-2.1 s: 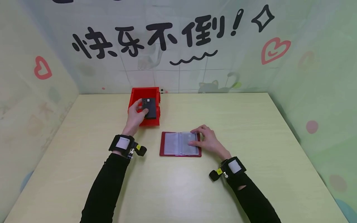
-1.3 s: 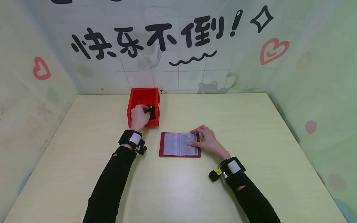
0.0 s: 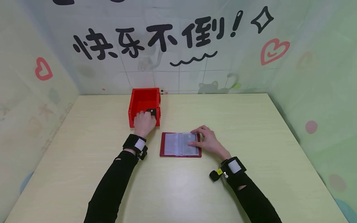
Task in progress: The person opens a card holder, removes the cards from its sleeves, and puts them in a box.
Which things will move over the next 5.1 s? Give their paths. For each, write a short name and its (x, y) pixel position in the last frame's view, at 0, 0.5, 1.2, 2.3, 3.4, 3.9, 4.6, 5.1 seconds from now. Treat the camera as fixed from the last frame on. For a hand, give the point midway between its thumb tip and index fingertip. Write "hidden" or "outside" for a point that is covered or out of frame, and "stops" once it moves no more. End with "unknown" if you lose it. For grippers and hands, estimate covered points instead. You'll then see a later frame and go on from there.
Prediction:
left hand: (151, 117) (160, 121) (172, 140) (168, 132) (180, 137) stops

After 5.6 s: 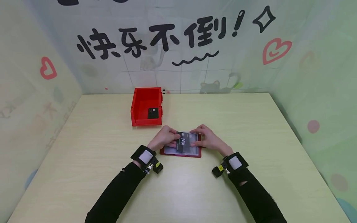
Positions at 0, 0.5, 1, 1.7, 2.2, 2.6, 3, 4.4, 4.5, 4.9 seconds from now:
black VIP card: (183, 142) (174, 140) (166, 133) (155, 117) (151, 110) (150, 108) (152, 111) stops
left hand: (178, 134) (169, 132) (162, 126) (151, 113) (146, 106) (144, 103) (148, 107) (153, 116) (153, 115) (158, 115)

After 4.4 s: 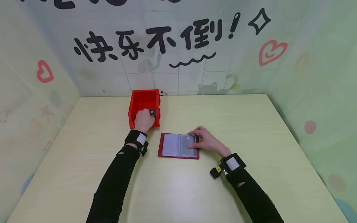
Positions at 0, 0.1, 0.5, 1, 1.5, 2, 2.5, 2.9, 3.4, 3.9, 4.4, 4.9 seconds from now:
left hand: (151, 117) (151, 117) (155, 117) (176, 142) (179, 144) (174, 142) (173, 138) (172, 137) (171, 138) (168, 134) (172, 136) (179, 137)

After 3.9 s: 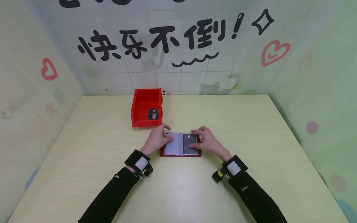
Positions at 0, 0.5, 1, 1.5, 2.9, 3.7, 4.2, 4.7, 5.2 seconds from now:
plain black chip card: (190, 144) (190, 144) (190, 144) (190, 145) (190, 144) (187, 144) (177, 142) (171, 139) (160, 126)
left hand: (170, 133) (174, 135) (181, 136) (181, 137) (180, 137) (181, 140) (174, 134) (167, 131) (156, 120)

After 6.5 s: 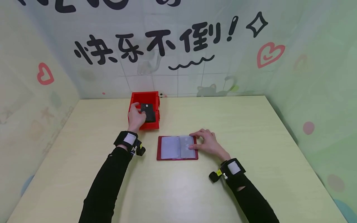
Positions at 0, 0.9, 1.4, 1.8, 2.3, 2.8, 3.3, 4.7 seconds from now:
left hand: (141, 108) (149, 113) (149, 119) (150, 116) (173, 139) (176, 144) (174, 144) (173, 141)

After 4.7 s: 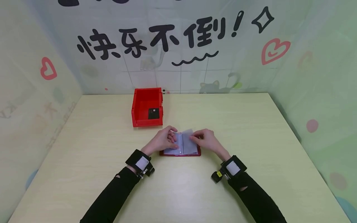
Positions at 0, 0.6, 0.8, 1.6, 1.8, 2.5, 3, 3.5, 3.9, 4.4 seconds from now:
black VIP card: hidden (189, 144) (189, 144) (189, 144) (189, 144) (189, 144) (189, 144) (189, 143) (185, 143) (182, 142)
left hand: (176, 138) (170, 133) (170, 132) (168, 131) (169, 132) (180, 136) stops
right hand: (187, 137) (180, 138) (178, 139) (188, 138) stops

